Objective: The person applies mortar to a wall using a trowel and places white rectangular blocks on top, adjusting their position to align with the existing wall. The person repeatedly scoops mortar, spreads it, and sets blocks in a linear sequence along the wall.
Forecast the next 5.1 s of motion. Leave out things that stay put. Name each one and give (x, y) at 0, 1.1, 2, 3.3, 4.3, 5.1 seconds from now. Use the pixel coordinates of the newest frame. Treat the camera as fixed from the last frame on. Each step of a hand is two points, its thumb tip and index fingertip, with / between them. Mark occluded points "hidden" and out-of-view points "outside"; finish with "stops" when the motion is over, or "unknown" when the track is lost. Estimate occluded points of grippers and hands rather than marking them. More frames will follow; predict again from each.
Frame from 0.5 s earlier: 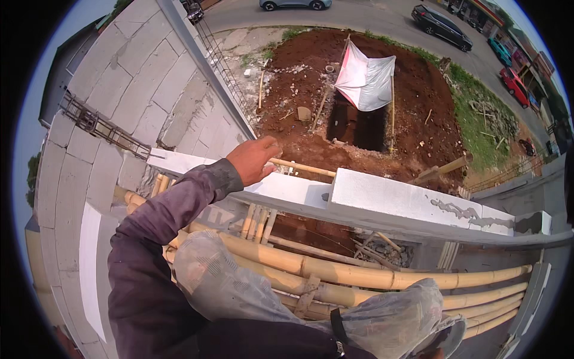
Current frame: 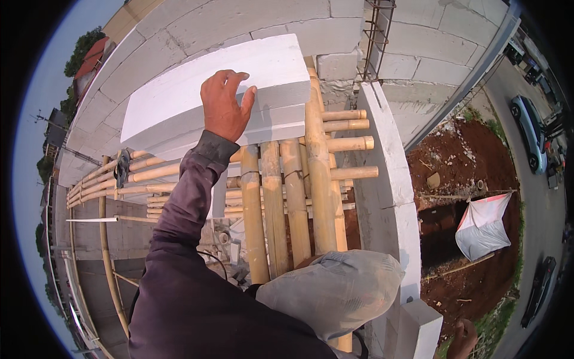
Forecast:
white rectangular block: (213, 92) (213, 94) (223, 95) outside outside outside
left hand: (248, 97)/(242, 82) (129, 113)/(117, 119) (128, 147)/(129, 103) outside outside outside
right hand: (457, 320)/(460, 319) (316, 38)/(340, 72) (284, 81)/(267, 47) outside unknown

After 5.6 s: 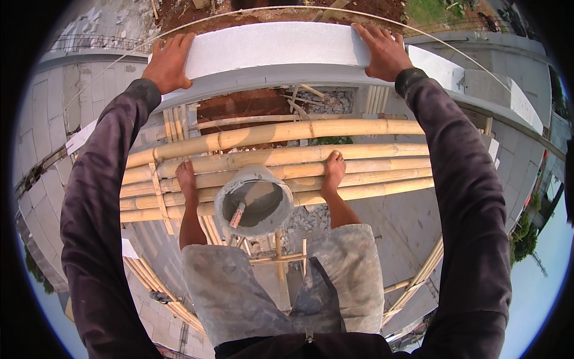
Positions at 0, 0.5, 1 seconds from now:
left hand: (183, 83)/(191, 34) (188, 82)/(196, 33) (155, 111)/(147, 84)
right hand: (371, 63)/(354, 24) (376, 64)/(360, 27) (382, 68)/(367, 26)

